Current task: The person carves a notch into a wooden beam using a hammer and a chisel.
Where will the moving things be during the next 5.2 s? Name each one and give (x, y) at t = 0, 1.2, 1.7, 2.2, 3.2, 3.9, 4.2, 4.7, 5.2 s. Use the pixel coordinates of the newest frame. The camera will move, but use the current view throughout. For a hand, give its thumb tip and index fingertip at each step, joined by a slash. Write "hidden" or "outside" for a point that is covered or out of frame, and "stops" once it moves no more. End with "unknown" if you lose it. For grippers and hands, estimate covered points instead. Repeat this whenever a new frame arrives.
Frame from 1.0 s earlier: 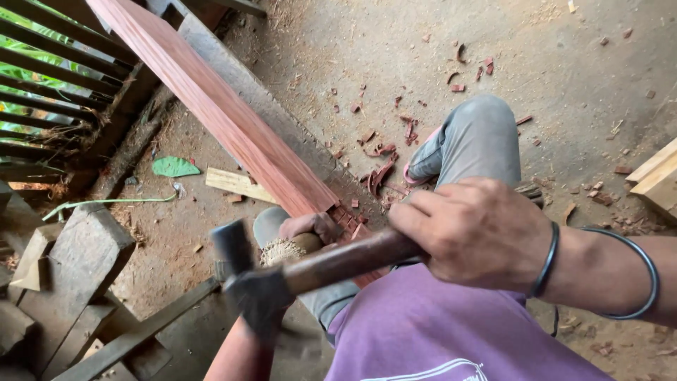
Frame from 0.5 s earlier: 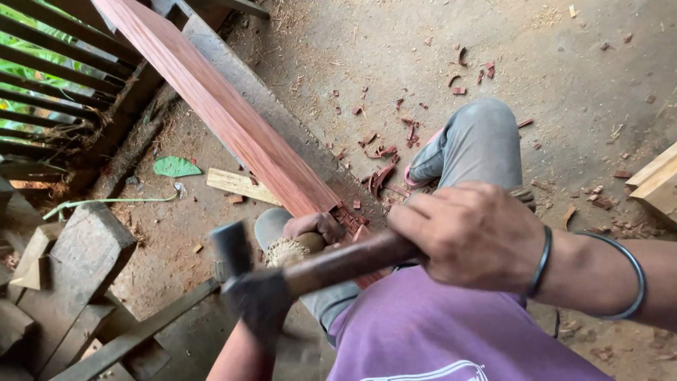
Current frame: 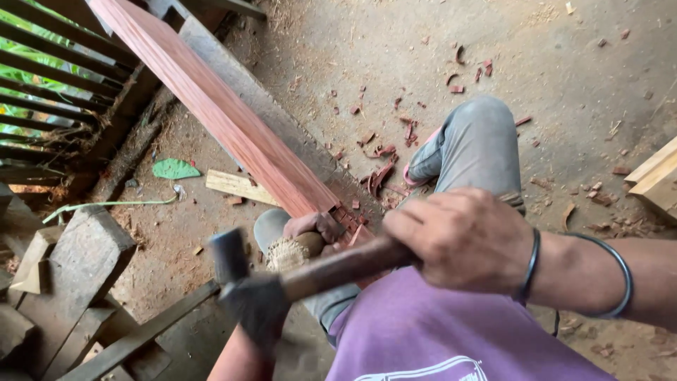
claw hammer with wooden handle: (330, 272) (338, 234) (342, 263) (348, 247) (342, 267) (336, 261) (347, 240) stops
chisel with frayed wooden handle: (301, 248) (279, 283) (291, 249) (299, 237) (295, 243) (296, 234) (299, 225) stops
left hand: (339, 245)/(327, 241) (331, 237)/(321, 236) (317, 246)/(309, 245) (323, 244)/(321, 239) (329, 244)/(319, 236) (329, 233)/(319, 228) (330, 241)/(322, 230) (329, 235)/(321, 226) (327, 241)/(321, 225)
right hand: (408, 237)/(407, 233) (409, 221)/(411, 207) (416, 221)/(414, 214) (412, 221)/(412, 213) (416, 228)/(418, 223) (419, 225)/(413, 219) (415, 218)/(414, 216) (416, 222)/(412, 216) (416, 229)/(407, 221)

